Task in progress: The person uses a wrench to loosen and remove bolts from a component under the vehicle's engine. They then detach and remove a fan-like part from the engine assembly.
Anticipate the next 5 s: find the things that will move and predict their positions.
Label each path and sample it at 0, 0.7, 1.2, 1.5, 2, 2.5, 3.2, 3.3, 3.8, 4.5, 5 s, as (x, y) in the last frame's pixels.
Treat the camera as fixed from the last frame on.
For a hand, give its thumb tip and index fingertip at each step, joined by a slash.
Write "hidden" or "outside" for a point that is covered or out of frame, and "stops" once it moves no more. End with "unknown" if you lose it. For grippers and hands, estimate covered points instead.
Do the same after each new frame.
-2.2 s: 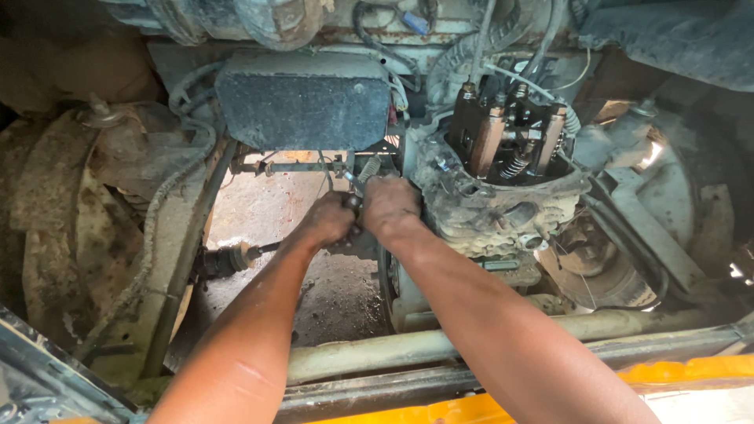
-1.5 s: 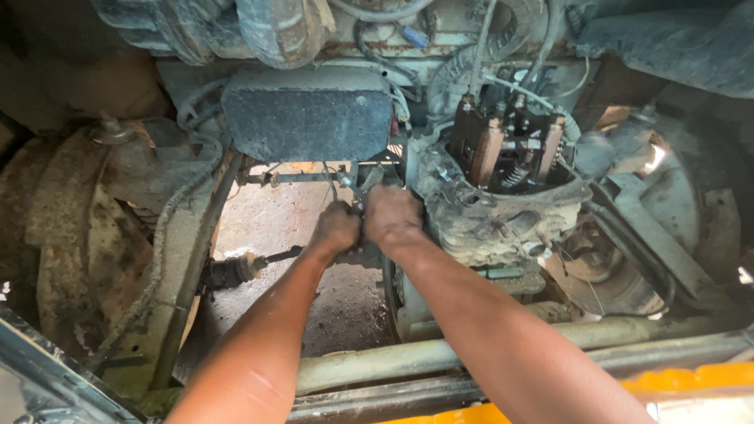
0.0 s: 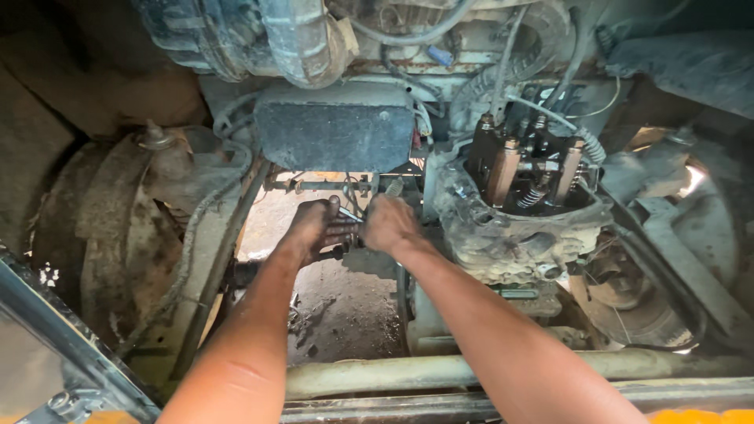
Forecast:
silver ring wrench: hidden (355, 189) (354, 189) (353, 188) (354, 189) (350, 197) (345, 206) (344, 207) (344, 195) (340, 199) (344, 202)
short metal socket wrench: (351, 216) (349, 198) (347, 197) (346, 197) (347, 199) (343, 205) (346, 253) (344, 239) (368, 273) (384, 333) (387, 327)
left hand: (336, 197)/(345, 214) (391, 282)/(391, 308) (392, 279)/(405, 306) (396, 286)/(407, 311) (398, 296)/(406, 314) (397, 298)/(399, 314) (337, 225)/(344, 239) (331, 225)/(341, 239) (353, 259)/(355, 265) (385, 328)/(400, 327) (392, 323)/(401, 327)
right hand: (367, 227)/(375, 218) (362, 218)/(368, 216) (362, 213)/(366, 213) (362, 212)/(365, 213) (361, 212)/(365, 213) (361, 216)/(364, 219) (360, 245)/(368, 239) (353, 240)/(365, 234) (349, 214)/(365, 215) (351, 220)/(367, 215) (353, 215)/(373, 213)

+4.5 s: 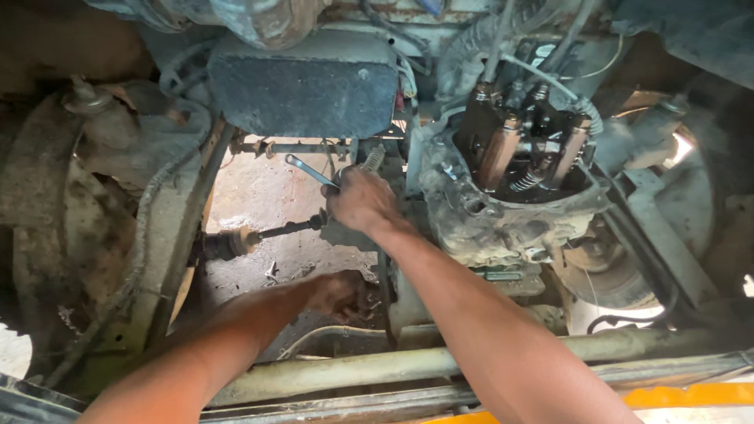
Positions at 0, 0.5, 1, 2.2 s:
left hand: (367, 304)/(383, 302) (375, 297)/(384, 301) (377, 305)/(394, 296) (358, 312)/(359, 313)

